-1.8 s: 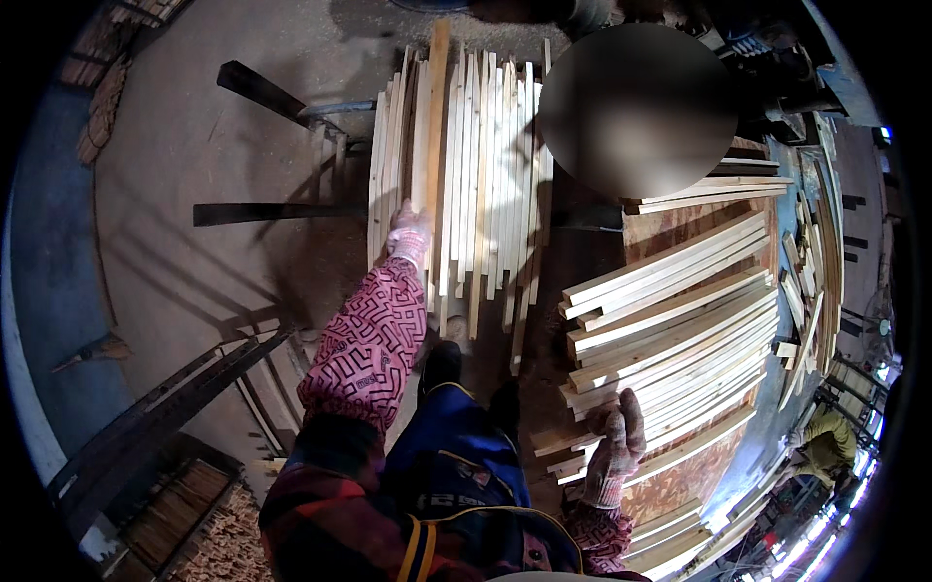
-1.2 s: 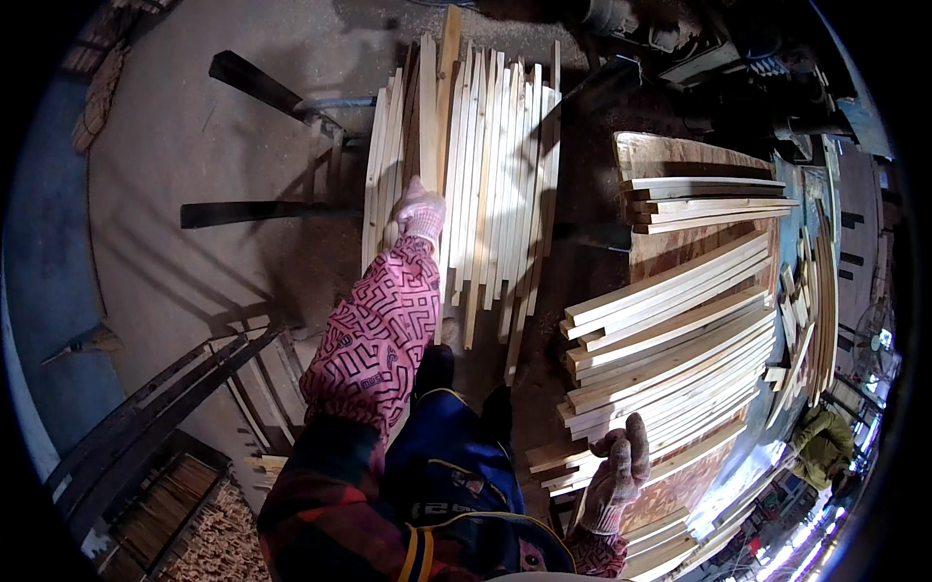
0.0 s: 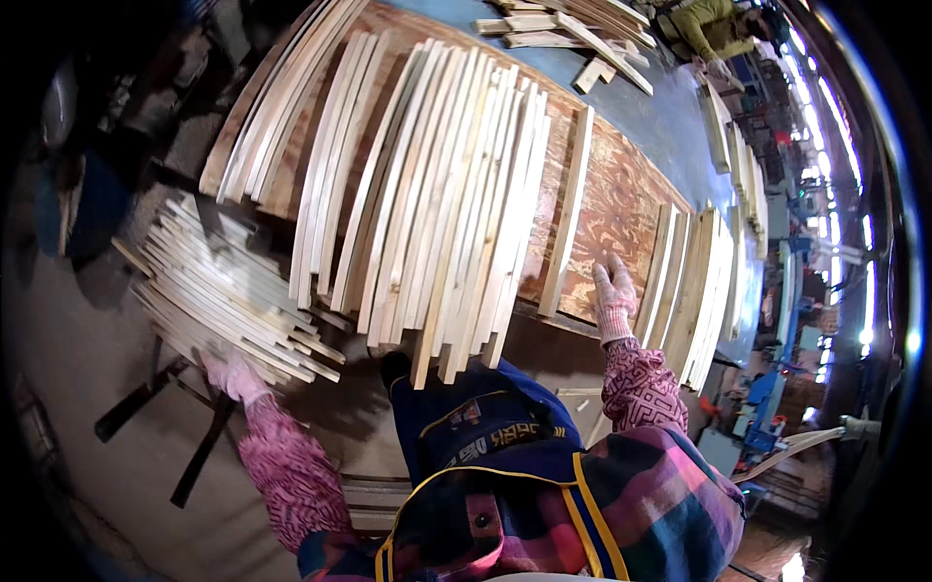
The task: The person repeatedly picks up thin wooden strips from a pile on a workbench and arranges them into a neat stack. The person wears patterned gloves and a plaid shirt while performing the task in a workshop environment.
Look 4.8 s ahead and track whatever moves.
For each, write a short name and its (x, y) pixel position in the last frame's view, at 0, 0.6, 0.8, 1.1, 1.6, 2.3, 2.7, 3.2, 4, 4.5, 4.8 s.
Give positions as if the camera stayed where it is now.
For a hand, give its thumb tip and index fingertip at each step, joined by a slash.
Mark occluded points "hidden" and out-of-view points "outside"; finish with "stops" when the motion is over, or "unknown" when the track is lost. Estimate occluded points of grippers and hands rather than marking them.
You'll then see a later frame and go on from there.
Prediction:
thin pale wooden strip: (566, 211) (572, 186) (570, 167) (560, 172) (569, 163) (562, 170) stops
curved pale wooden strip: hidden hidden hidden hidden (588, 74) (579, 165) (554, 216) (523, 218) stops
flat knotty wooden strip: hidden hidden hidden hidden hidden (620, 214) (614, 234) (608, 219) (578, 213) (549, 202) (549, 202)
tan wooden strip: hidden hidden hidden hidden hidden (639, 223) (629, 258) (609, 193) (509, 179) (517, 154) hidden
wide pale wooden strip: hidden hidden hidden hidden hidden hidden hidden hidden hidden (574, 49) (601, 75)
left hand: (224, 344)/(203, 350) (568, 240)/(539, 210) (556, 243)/(544, 209) (555, 252)/(540, 222) (558, 237)/(549, 207) (594, 239)/(584, 228) (551, 300)/(544, 255) (630, 225)/(668, 213) (516, 212)/(486, 202) (523, 207)/(510, 174) (592, 200)/(575, 173)
right hand: (589, 267)/(608, 253) (585, 233)/(579, 219) (632, 102)/(647, 80) (618, 23)/(619, 4) (619, 122)/(618, 122) (634, 258)/(614, 241) (623, 274)/(601, 265) (637, 287)/(612, 273) (581, 233)/(580, 233) (583, 128)/(597, 107) (607, 127)/(601, 111)

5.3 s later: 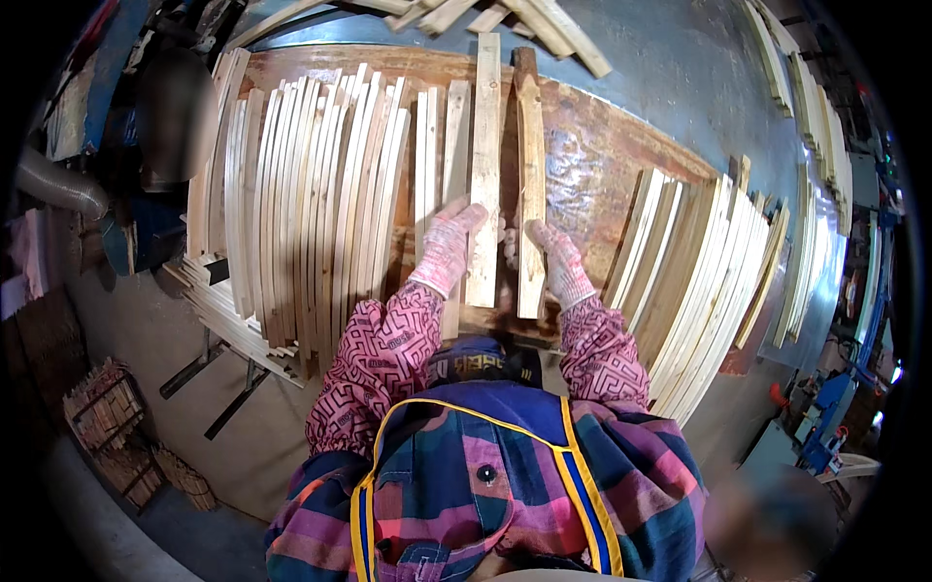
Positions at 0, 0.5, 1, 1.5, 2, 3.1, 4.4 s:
thin pale wooden strip: (421, 175) (421, 175) (421, 175) (421, 175) (409, 184) (371, 161) hidden
curved pale wooden strip: (431, 175) (431, 175) (431, 175) (431, 175) (422, 192) (394, 167) hidden
wide pale wooden strip: (485, 167) (493, 201) (517, 204) (555, 62) hidden hidden hidden
bark-edged wooden strip: (530, 182) (624, 255) (798, 288) hidden hidden hidden hidden
flat tan wooden strip: hidden hidden hidden (327, 16) (327, 16) (310, 21) (591, 151)
flat tan wooden strip: hidden hidden hidden (347, 3) (347, 3) (347, 3) (555, 155)
curved pale wooden strips: hidden hidden hidden hidden outside outside (528, 187)
left hand: (480, 210)/(469, 199) (489, 238)/(483, 222) (496, 175)/(521, 163) (517, 126)/(502, 113) (452, 260)/(407, 230) (380, 247)/(362, 223) (527, 211)/(507, 198)
right hand: (532, 222)/(519, 223) (620, 299)/(615, 291) (779, 334)/(804, 330) (767, 171)/(775, 157) (573, 34)/(585, 28) (393, 19)/outside (544, 233)/(528, 231)

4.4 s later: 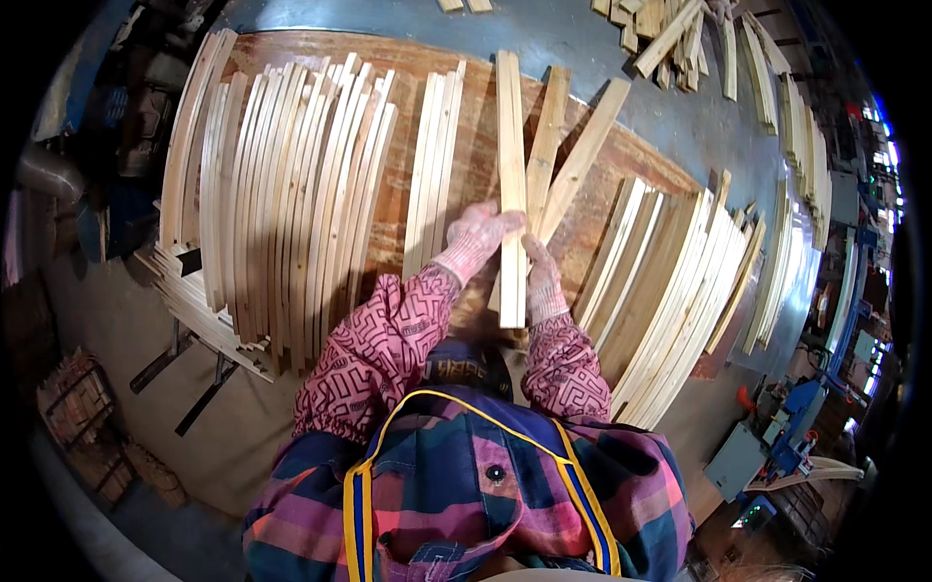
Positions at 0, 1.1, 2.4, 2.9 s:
flat tan wooden strip: (580, 160) (745, 222) hidden hidden
flat tan wooden strip: (542, 160) (456, 209) stops
curved pale wooden strips: (511, 189) (436, 212) stops
bunch of wooden strips: hidden hidden outside (537, 220)
left hand: (513, 214)/(492, 200) (501, 190)/(501, 158) (473, 224)/(451, 183) (526, 231)/(513, 216)
right hand: (526, 237)/(511, 234) (691, 288)/(721, 265) (535, 35)/(556, 13) (549, 278)/(529, 260)

